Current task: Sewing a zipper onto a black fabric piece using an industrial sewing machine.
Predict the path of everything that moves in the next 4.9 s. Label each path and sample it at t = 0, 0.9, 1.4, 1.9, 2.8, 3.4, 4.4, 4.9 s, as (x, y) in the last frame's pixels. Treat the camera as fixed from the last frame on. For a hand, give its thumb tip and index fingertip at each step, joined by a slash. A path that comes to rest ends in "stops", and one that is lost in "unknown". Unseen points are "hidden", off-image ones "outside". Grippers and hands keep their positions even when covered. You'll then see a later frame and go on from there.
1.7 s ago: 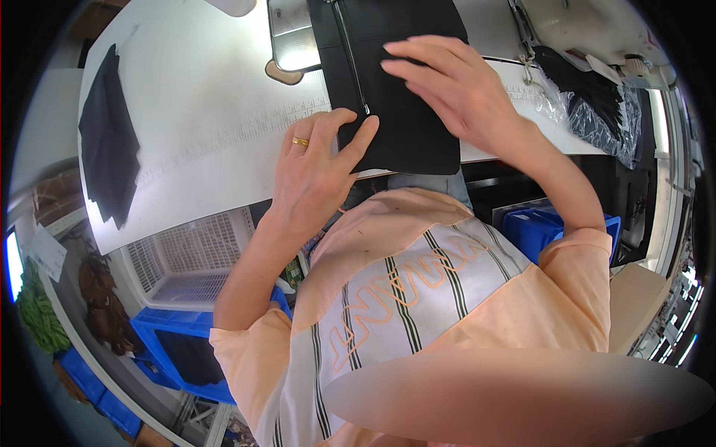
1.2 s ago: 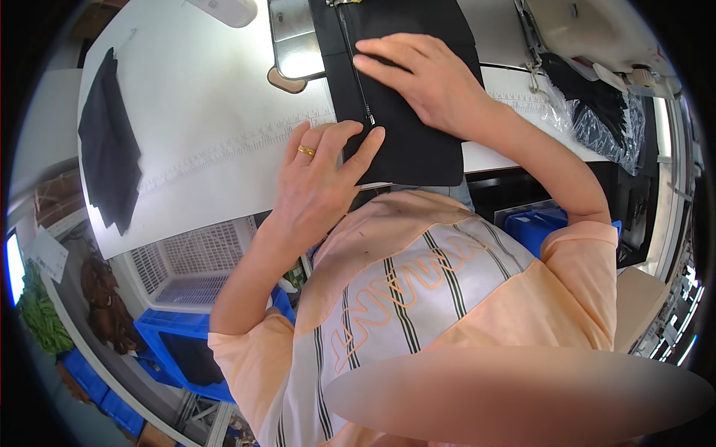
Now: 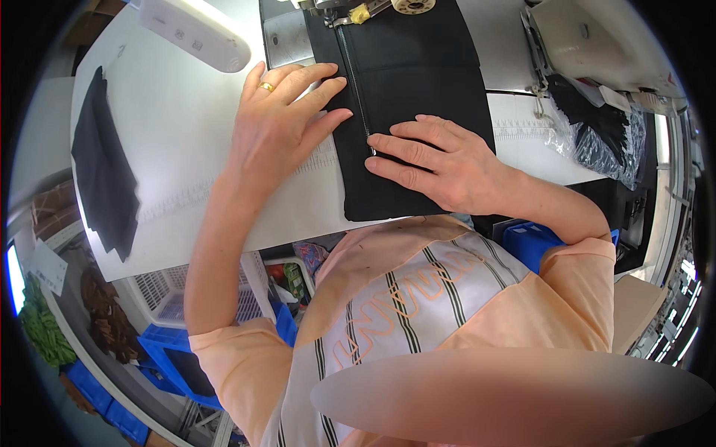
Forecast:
black fabric panel with zipper: (408, 101) (391, 52) (380, 31) (369, 36) (369, 37) (382, 38) (407, 90) (403, 90)
left hand: (341, 113)/(338, 82) (337, 78)/(333, 54) (341, 89)/(338, 64) (336, 70)/(335, 48) (333, 57)/(330, 37) (306, 59)/(323, 38) (343, 86)/(334, 48) (343, 87)/(334, 48)
right hand: (412, 177)/(376, 161) (390, 100)/(359, 92) (377, 65)/(356, 55) (372, 53)/(355, 36) (369, 47)/(362, 33) outside (373, 37)/(374, 37) (388, 48)/(374, 30)

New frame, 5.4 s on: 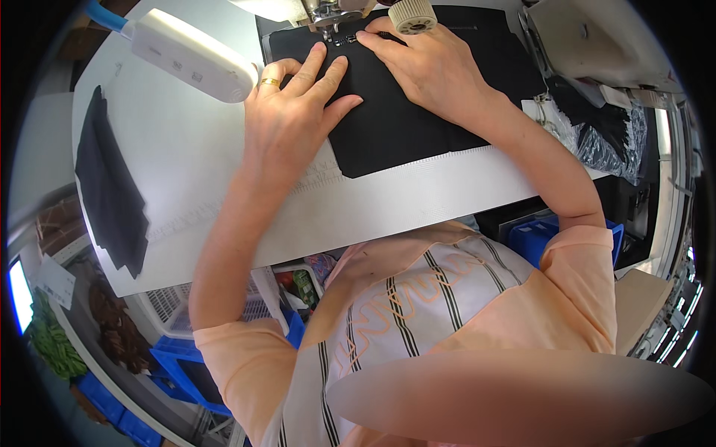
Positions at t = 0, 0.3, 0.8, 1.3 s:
left hand: (348, 96)/(340, 61) (343, 87)/(335, 52) (341, 84)/(334, 50) (338, 82)/(332, 49)
right hand: (384, 54)/(362, 37) (391, 55)/(387, 44) (391, 48)/(385, 38) (396, 36)/(381, 21)

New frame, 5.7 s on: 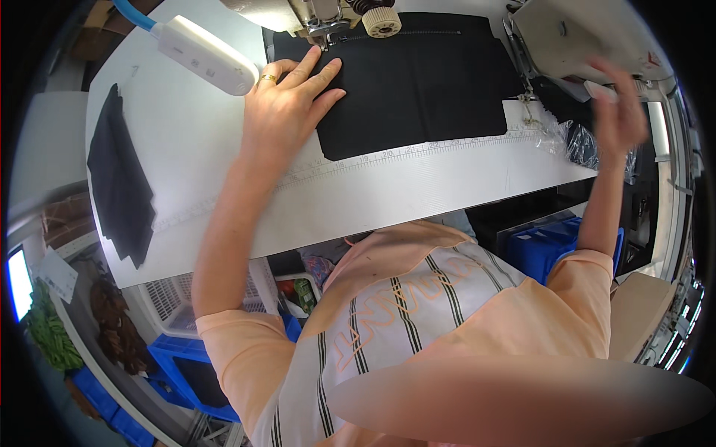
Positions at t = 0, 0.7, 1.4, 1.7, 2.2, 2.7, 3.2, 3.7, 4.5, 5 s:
black fabric panel with zipper: (408, 84) (402, 232) (409, 259) (409, 256) (408, 253) (363, 144) (363, 134) (376, 118) (370, 124) (352, 139)
metal thread snips: (517, 50) (517, 50) (420, 109) (363, 142) (397, 110) hidden hidden hidden hidden hidden
left hand: (336, 92)/(336, 63) (404, 167)/(438, 142) (366, 223)/(377, 210) (369, 224)/(379, 210) (322, 202)/(319, 192) (251, 109)/(260, 102) (274, 113)/(267, 87) (288, 103)/(283, 86) (269, 93)/(272, 101) (243, 123)/(246, 113)
right hand: (594, 77)/(594, 54) (465, 275)/(457, 259) (448, 106)/(449, 92) (380, 154)/(383, 127) (395, 125)/(391, 104) (449, 95)/(445, 47) (438, 88)/(449, 60) (443, 47)/(441, 45) (453, 35)/(441, 46) (433, 62)/(418, 53)

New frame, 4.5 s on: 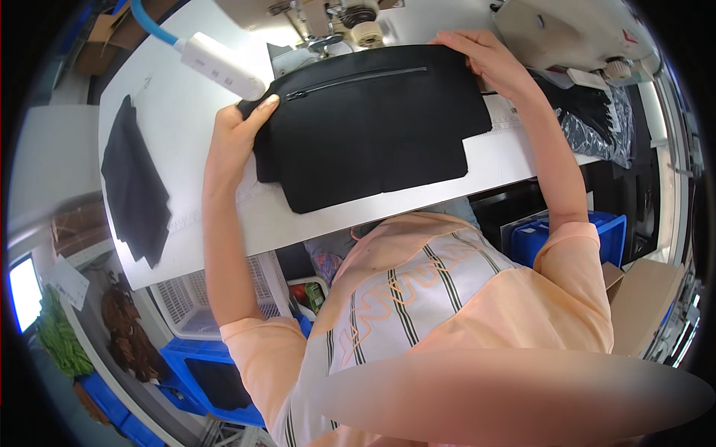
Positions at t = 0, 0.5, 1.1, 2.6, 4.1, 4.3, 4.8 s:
black fabric panel with zipper: (369, 125) (353, 140) (353, 137) (278, 367) hidden hidden hidden
black fabric panel with slot: hidden hidden hidden hidden (135, 156) (137, 170) (130, 170)
left hand: (276, 101)/(279, 108) (253, 128)/(256, 120) (236, 119)/(251, 115) (264, 385)/(254, 387) (157, 175)/(144, 166) (173, 167)/(155, 163) (137, 169)/(132, 156)
right hand: (439, 38)/(431, 49) (422, 64)/(409, 57) (424, 51)/(410, 50) (435, 35)/(423, 25) (379, 201)/(357, 158) (507, 157)/(511, 125) (634, 114)/(634, 116)

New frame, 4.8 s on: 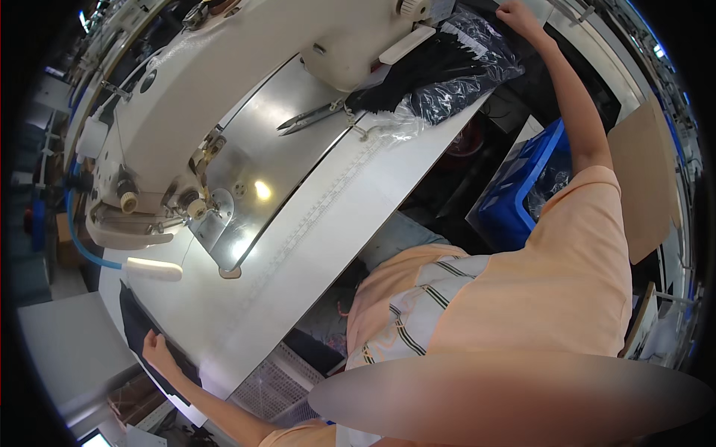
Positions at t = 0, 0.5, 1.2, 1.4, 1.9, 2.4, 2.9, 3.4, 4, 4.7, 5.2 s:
black rectangular pocket lining: hidden (380, 66) (308, 252) (304, 247) (312, 251) (315, 252) (311, 245) (317, 274) (290, 260) (297, 250) (325, 161)
black fabric panel with slot: (151, 341) (170, 312) (180, 318) stops
left hand: (156, 338)/(147, 330) (200, 297)/(183, 285) (277, 312)/(273, 300) (276, 310)/(266, 299) (295, 315)/(284, 308) (280, 306)/(277, 296) (306, 319)/(293, 307) (293, 295)/(269, 286) (253, 251)/(240, 231) (260, 248)/(248, 236) (266, 236)/(263, 240)
right hand: (503, 15)/(505, 18) (429, 80)/(418, 74) (364, 235)/(346, 228) (349, 220)/(341, 214) (371, 233)/(355, 228) (341, 211)/(343, 206) (345, 316)/(297, 287) (383, 284)/(382, 278) (429, 65)/(411, 52) (302, 231)/(280, 240) (317, 141)/(288, 163)

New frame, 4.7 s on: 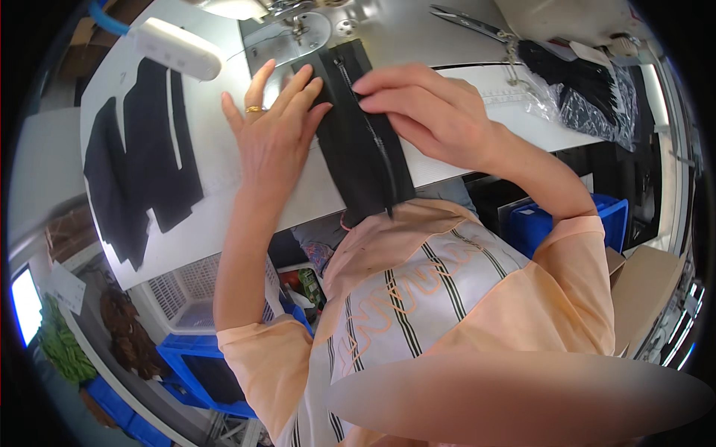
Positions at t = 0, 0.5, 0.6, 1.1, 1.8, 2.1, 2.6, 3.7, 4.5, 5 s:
black fabric panel with zipper: hidden (272, 380) (272, 380) (272, 380) (277, 380) outside (360, 312) (422, 142) (435, 120) (427, 124)
second black fabric panel with zipper: hidden hidden hidden hidden hidden hidden (275, 367) (271, 152) (324, 68) (324, 71)
black rectangular pocket lining: (356, 134) (439, 65) (450, 47) (450, 27) (440, 17) (436, 13) stops
loose black zipper: (367, 125) hidden hidden hidden hidden hidden hidden (430, 9) stops
left hand: (317, 107)/(313, 85) (349, 95)/(341, 97) (306, 177)/(300, 177) (285, 400)/(279, 400) (283, 394)/(280, 395) (267, 434)/(262, 439) (285, 392)/(278, 390) (240, 182)/(237, 166) (281, 62)/(284, 58) (285, 73)/(283, 64)
right hand: (398, 117)/(378, 110) (450, 48)/(408, 44) (462, 32)/(426, 24) (457, 1)/outside (369, 94)/(341, 97) (298, 268)/(256, 277) (338, 319)/(321, 338) (418, 156)/(453, 128) (452, 63)/(468, 44) (453, 63)/(451, 50)

